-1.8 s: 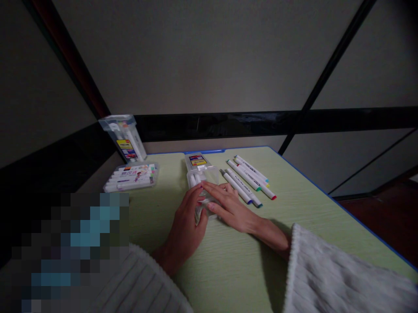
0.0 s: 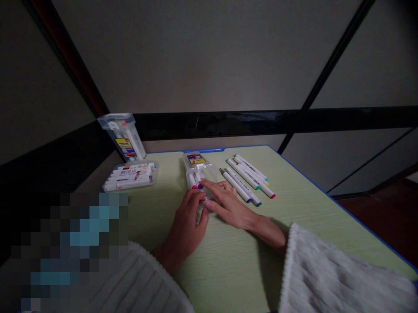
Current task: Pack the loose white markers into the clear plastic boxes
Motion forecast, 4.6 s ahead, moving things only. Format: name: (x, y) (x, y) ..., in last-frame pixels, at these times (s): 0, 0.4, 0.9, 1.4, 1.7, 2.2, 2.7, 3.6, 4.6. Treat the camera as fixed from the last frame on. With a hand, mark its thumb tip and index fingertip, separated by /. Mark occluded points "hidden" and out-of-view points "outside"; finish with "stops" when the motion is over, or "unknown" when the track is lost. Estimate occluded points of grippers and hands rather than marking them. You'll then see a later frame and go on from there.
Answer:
white marker with blue end: (236, 185) (236, 185) (236, 185) (236, 185) (236, 185) (236, 185) (236, 185) (236, 182) (238, 162)
left hand: (203, 207)/(210, 200) (204, 208)/(212, 205) (205, 208)/(212, 206) (215, 214)/(215, 217) (215, 215)/(216, 219) (216, 218)/(215, 223) (210, 210)/(204, 227) (204, 215)/(197, 239) (203, 219)/(200, 238)
right hand: (203, 203)/(199, 183) (202, 203)/(196, 185) (203, 203)/(198, 183) (205, 201)/(198, 184) (205, 201)/(198, 183) (245, 176)/(246, 181) (239, 189)/(245, 193) (236, 191)/(244, 197) (240, 168)/(234, 182)

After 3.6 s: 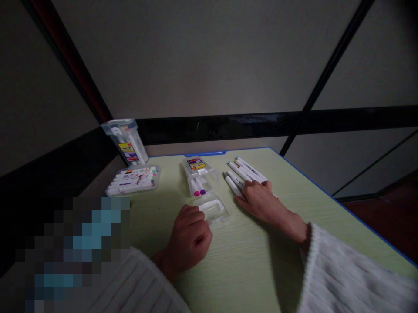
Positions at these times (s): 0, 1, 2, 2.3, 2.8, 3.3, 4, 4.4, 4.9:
white marker with blue end: (237, 186) (237, 167) (203, 189) (193, 207) (189, 212) (189, 214) (190, 207) (194, 209) (207, 218)
left hand: (204, 221)/(198, 245) (204, 224)/(200, 245) (207, 207)/(201, 188) (201, 203)/(208, 201) (198, 201)/(204, 215) (196, 198)/(201, 219) (193, 193)/(198, 209) (196, 196)/(206, 212) (203, 206)/(214, 237)
right hand: (238, 196)/(245, 201) (240, 173)/(234, 187) (225, 196)/(217, 210) (216, 209)/(215, 225) (212, 211)/(212, 232) (212, 214)/(212, 232) (209, 223)/(209, 213) (215, 220)/(214, 212) (227, 233)/(215, 217)

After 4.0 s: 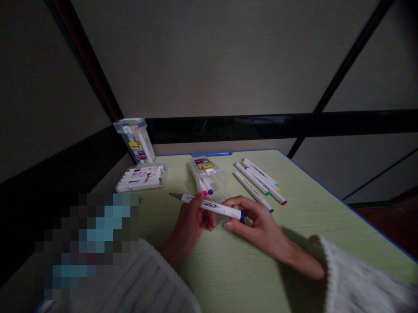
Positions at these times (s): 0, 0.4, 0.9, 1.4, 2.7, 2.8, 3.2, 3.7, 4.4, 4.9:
white marker with blue end: (209, 206) (215, 208) (234, 218) (247, 210) (238, 196) (238, 196) (235, 199) (228, 198) (221, 197) (217, 193)
left hand: (207, 192)/(211, 209) (211, 195)/(219, 211) (218, 206)/(228, 237) (235, 223)/(231, 232) (231, 236)/(236, 240) (231, 238)/(238, 237) (232, 250)/(250, 230) (231, 244)/(247, 223) (224, 229)/(240, 218) (222, 225)/(233, 213)
right hand: (223, 223)/(222, 213) (229, 220)/(228, 212) (244, 234)/(233, 218) (254, 222)/(246, 210) (240, 203)/(234, 197) (239, 203)/(233, 197) (235, 206)/(230, 199) (231, 208)/(227, 199) (228, 211)/(220, 198) (228, 210)/(216, 193)

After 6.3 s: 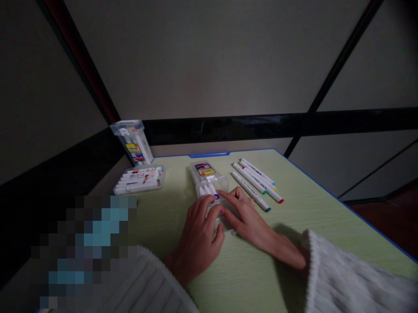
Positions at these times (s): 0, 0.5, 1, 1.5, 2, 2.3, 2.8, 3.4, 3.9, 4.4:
left hand: (216, 221)/(224, 209) (217, 223)/(225, 212) (216, 223)/(224, 212) (217, 222)/(225, 212) (216, 222)/(225, 212) (216, 223)/(226, 212) (218, 222)/(227, 214) (213, 226)/(219, 228) (216, 222)/(214, 235) (218, 223)/(216, 240)
right hand: (223, 208)/(215, 192) (223, 209)/(215, 193) (222, 208)/(215, 193) (222, 208)/(215, 192) (223, 208)/(216, 192) (223, 208)/(216, 191) (226, 208)/(219, 196) (219, 220)/(223, 214) (227, 212)/(227, 217) (235, 203)/(240, 217)

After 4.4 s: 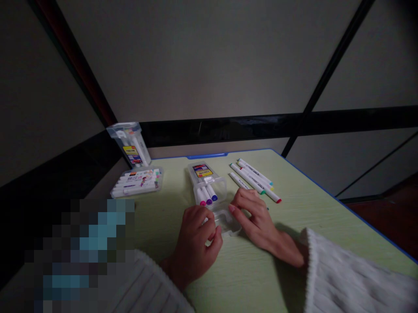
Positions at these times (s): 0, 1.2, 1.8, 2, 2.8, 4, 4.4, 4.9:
white marker with dark green end: (242, 184) (242, 184) (242, 184) (242, 184) (247, 187) (246, 174) (246, 168) (244, 163)
left hand: (215, 225)/(212, 243) (220, 244)/(215, 267) (222, 244)/(216, 265) (223, 243)/(217, 264) (226, 243)/(221, 263) stops
right hand: (231, 205)/(237, 219) (257, 180)/(252, 184) (262, 184)/(268, 196) (253, 191)/(265, 200) (248, 198)/(260, 203) (248, 189)/(259, 198) (247, 184)/(258, 198) (247, 182)/(254, 191)

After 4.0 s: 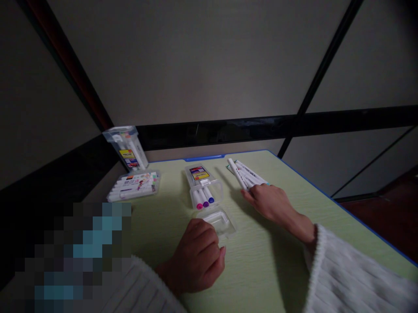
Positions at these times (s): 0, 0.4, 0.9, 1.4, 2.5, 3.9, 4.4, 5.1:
white marker with dark green end: (239, 177) (239, 170) (237, 165) (231, 170) (229, 208) (234, 216) (233, 216) (239, 202)
left hand: (221, 245)/(215, 266) (221, 245)/(215, 266) (220, 246)/(216, 266) (215, 240)/(214, 258) (216, 228)/(218, 215) (223, 235)/(229, 219) (220, 231)/(225, 219) (207, 221)/(215, 211)
right hand: (243, 191)/(255, 199) (242, 186)/(253, 200) (242, 183)/(249, 193) (243, 181)/(247, 186) (247, 187)/(243, 182) (240, 198)/(245, 204) (243, 198)/(242, 201) (269, 180)/(247, 188)

